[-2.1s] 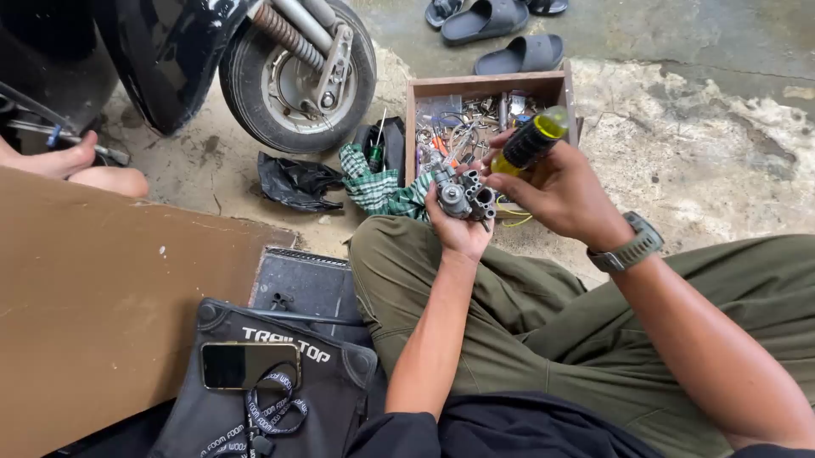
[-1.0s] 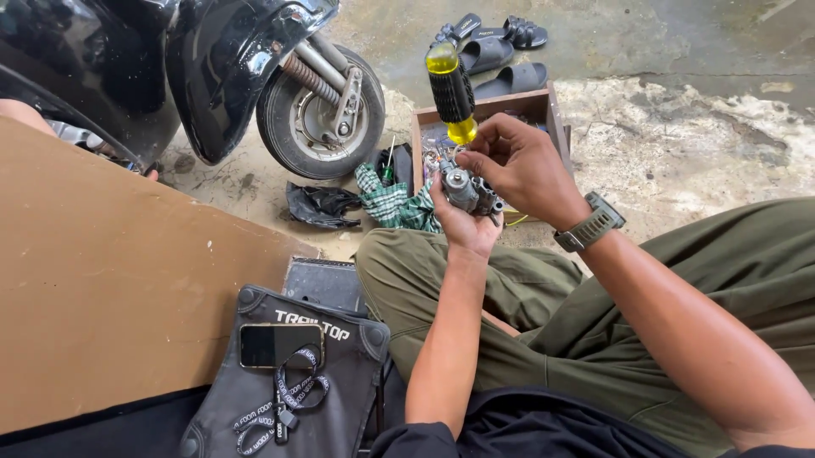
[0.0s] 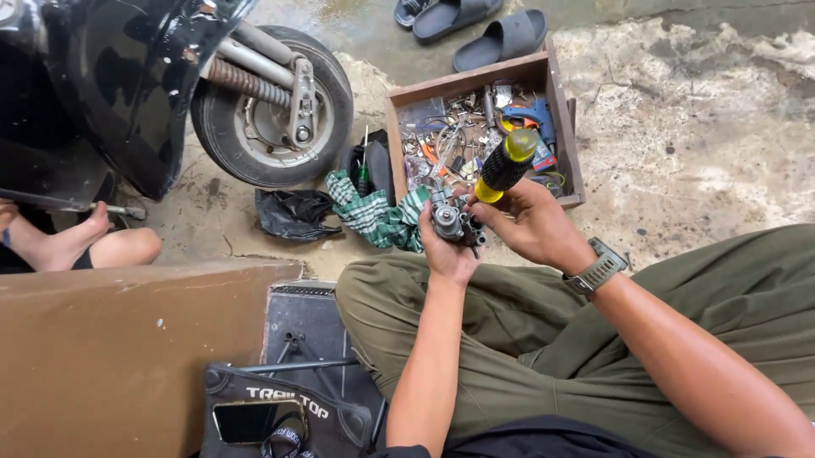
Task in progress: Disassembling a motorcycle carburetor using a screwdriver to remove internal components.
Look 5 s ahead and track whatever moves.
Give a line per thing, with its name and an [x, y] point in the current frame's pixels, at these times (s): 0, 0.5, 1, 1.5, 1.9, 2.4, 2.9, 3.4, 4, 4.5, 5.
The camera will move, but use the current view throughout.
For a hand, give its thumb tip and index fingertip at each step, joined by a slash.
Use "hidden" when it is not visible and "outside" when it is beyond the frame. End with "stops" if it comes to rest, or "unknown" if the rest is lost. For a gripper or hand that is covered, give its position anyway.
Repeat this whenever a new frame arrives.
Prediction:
gray metal carburetor: [455, 220] [459, 218] [455, 220] [452, 212] [451, 212] [444, 208] [453, 214] [459, 214] [455, 210] [458, 221] [420, 224]
yellow and black screwdriver: [500, 173] [504, 176] [531, 169] [457, 224] [441, 230] [435, 228] [451, 250] [454, 249] [446, 239] [473, 196] [572, 94]
left hand: [423, 195]/[455, 192] [430, 193]/[461, 186] [425, 202]/[455, 194] [426, 198]/[460, 188] [426, 198]/[458, 187] [416, 199]/[451, 190] [422, 204]/[454, 189] [432, 202]/[463, 190] [426, 200]/[458, 186] [421, 208]/[450, 190] [382, 212]/[420, 181]
right hand: [475, 214]/[472, 203] [476, 210]/[476, 201] [484, 198]/[466, 186] [473, 224]/[477, 218] [473, 226]/[474, 219] [467, 225]/[469, 215] [471, 234]/[470, 220] [482, 231]/[478, 217] [480, 231]/[476, 216] [494, 197]/[481, 188] [545, 150]/[547, 147]

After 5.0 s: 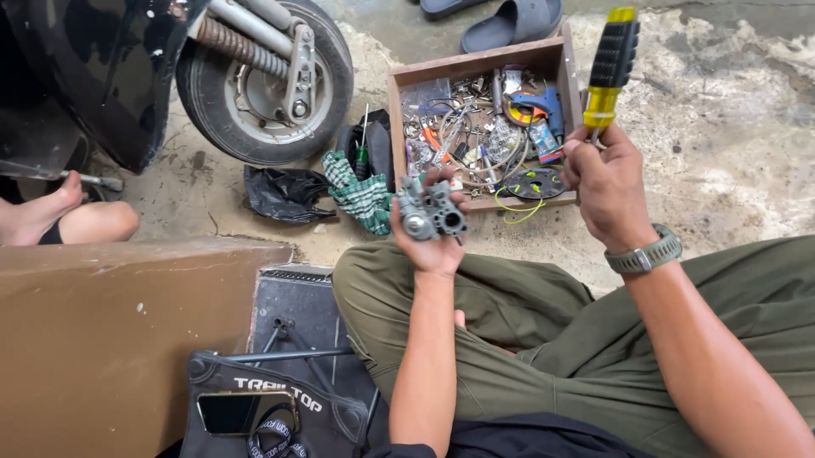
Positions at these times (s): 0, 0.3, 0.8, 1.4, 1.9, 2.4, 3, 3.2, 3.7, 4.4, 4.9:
gray metal carburetor: [429, 211] [410, 211] [407, 211] [408, 212] [409, 209] [412, 211] [412, 212] [412, 212] [414, 211] [450, 212] [448, 210]
yellow and black screwdriver: [607, 79] [573, 89] [519, 141] [549, 121] [481, 170] [469, 176] [470, 176] [470, 175] [482, 161] [597, 103] [584, 218]
left hand: [390, 197]/[431, 165] [372, 205]/[405, 170] [367, 211]/[397, 172] [371, 212]/[397, 177] [373, 210]/[399, 176] [376, 212]/[403, 177] [376, 212]/[403, 178] [376, 212]/[402, 179] [377, 209]/[405, 176] [417, 196]/[458, 171] [411, 199]/[448, 170]
right hand: [571, 139]/[574, 137] [554, 140]/[554, 139] [515, 182]/[519, 180] [536, 160]/[536, 160] [495, 198]/[498, 196] [487, 199]/[491, 201] [484, 200]/[489, 202] [484, 201]/[488, 202] [490, 185]/[495, 189] [589, 156]/[591, 111] [537, 237]/[572, 191]

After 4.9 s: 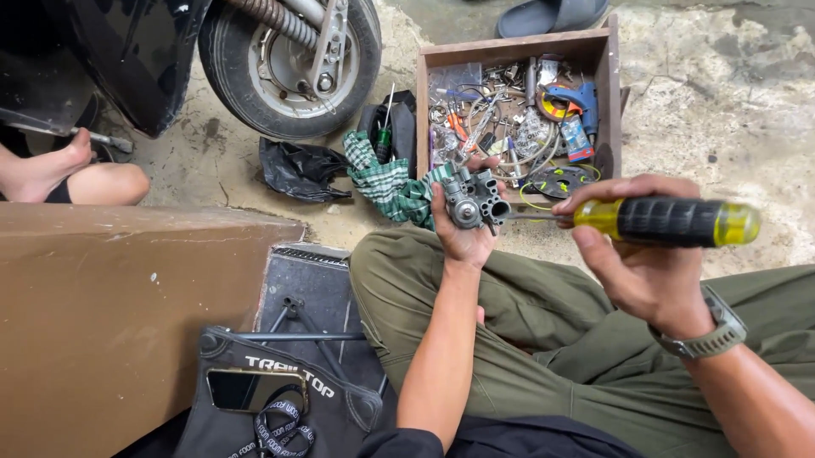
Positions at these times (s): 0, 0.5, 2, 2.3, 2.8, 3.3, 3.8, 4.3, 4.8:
gray metal carburetor: [474, 201] [470, 196] [466, 190] [460, 189] [468, 189] [467, 191] [470, 198] stops
yellow and black screwdriver: [637, 220] [575, 245] [588, 204] [574, 215] [571, 202] [546, 200] [551, 192] [541, 188] [547, 183]
left hand: [436, 186]/[478, 158] [434, 184]/[470, 159] [428, 185]/[456, 158] [424, 184]/[453, 157] [431, 179]/[467, 160] [432, 180]/[469, 163] [433, 183]/[475, 169] stops
right hand: [580, 236]/[629, 191] [532, 255]/[564, 216] [542, 223]/[566, 181] [537, 232]/[580, 178] [542, 227]/[585, 158] [513, 230]/[526, 176] [496, 224]/[504, 177] [491, 219]/[499, 209] [497, 217]/[494, 207]

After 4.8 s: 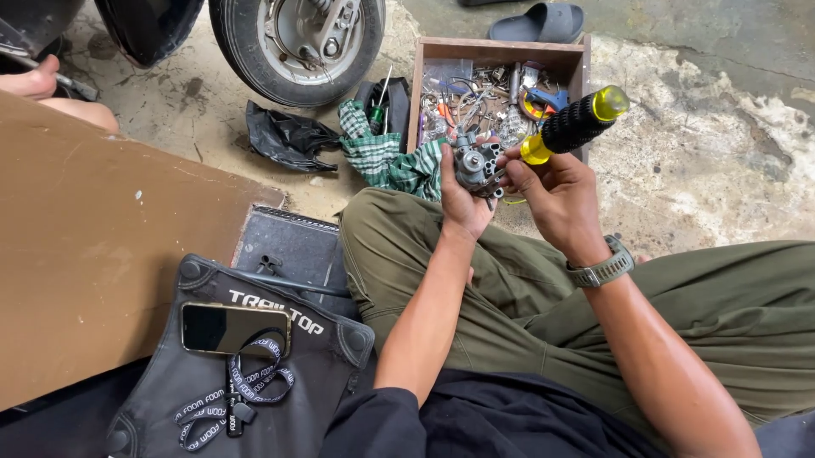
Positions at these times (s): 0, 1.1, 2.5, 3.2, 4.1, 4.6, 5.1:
yellow and black screwdriver: [562, 132] [584, 142] [493, 200] [477, 202] [471, 203] [469, 201] [470, 192]
right hand: [511, 164]/[509, 155] [528, 162]/[526, 157] [497, 178]/[495, 175] [487, 182]/[492, 174] [492, 191]/[491, 175] stops

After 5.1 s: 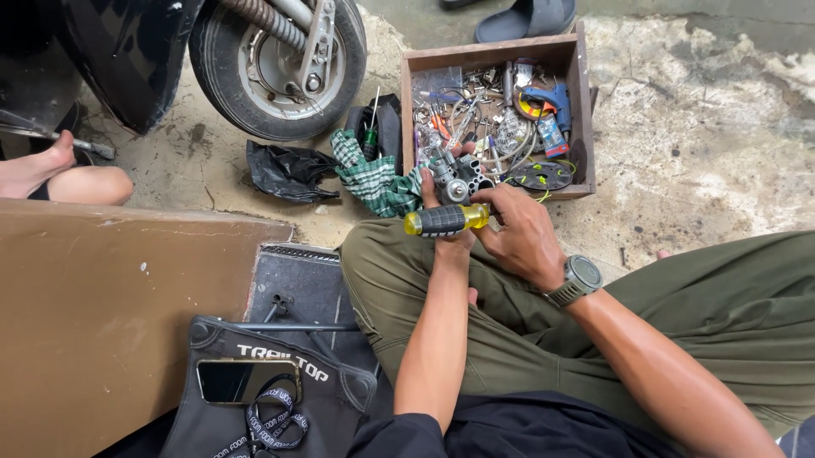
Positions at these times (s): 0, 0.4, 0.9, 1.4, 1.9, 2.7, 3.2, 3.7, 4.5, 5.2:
gray metal carburetor: [456, 179] [452, 185] [448, 204] [465, 223] [456, 206] [461, 179] [427, 167] [418, 163] stops
yellow and black screwdriver: [453, 219] [446, 219] [441, 238] [449, 250] [449, 241] [455, 210] [511, 123] [486, 162] [486, 173] [485, 173]
left hand: [419, 174]/[455, 151] [414, 182]/[451, 157] [405, 205]/[439, 179] [445, 205]/[495, 196] [418, 206]/[452, 182] [474, 195]/[431, 151] [387, 157]/[411, 145] [375, 160]/[402, 141] stops
right hand: [471, 216]/[469, 199] [468, 226]/[473, 209] [476, 245]/[480, 231] [486, 259]/[495, 254] [489, 243]/[493, 243] [480, 219]/[481, 200] [512, 153]/[516, 151] [508, 174]/[506, 173] [508, 179]/[509, 184] [507, 181]/[510, 186]

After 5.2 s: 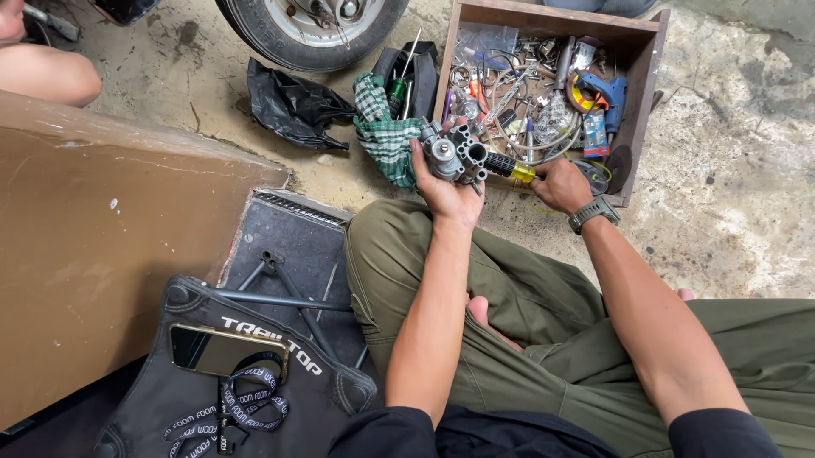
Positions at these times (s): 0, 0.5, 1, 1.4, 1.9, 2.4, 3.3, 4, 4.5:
gray metal carburetor: [455, 154] [457, 155] [458, 161] [474, 183] [508, 205] [526, 211] [433, 182] [414, 184] [367, 169]
yellow and black screwdriver: [511, 168] [567, 105] [754, 95] outside outside [814, 288] [678, 147] [522, 151] [528, 123]
left hand: [407, 138]/[444, 124] [409, 137]/[447, 122] [421, 143]/[463, 123] [436, 160]/[482, 141] [471, 179]/[525, 166] [494, 185]/[545, 172] [379, 181]/[427, 140] [360, 190]/[404, 138] [361, 190]/[403, 140]
right hand: [533, 183]/[534, 189] [556, 134]/[576, 110] [698, 136]/[698, 100] [745, 237]/[773, 188] [790, 242]/outside [733, 269]/[799, 243] [633, 162]/[661, 137] [544, 157]/[542, 149] [542, 121]/[550, 112]

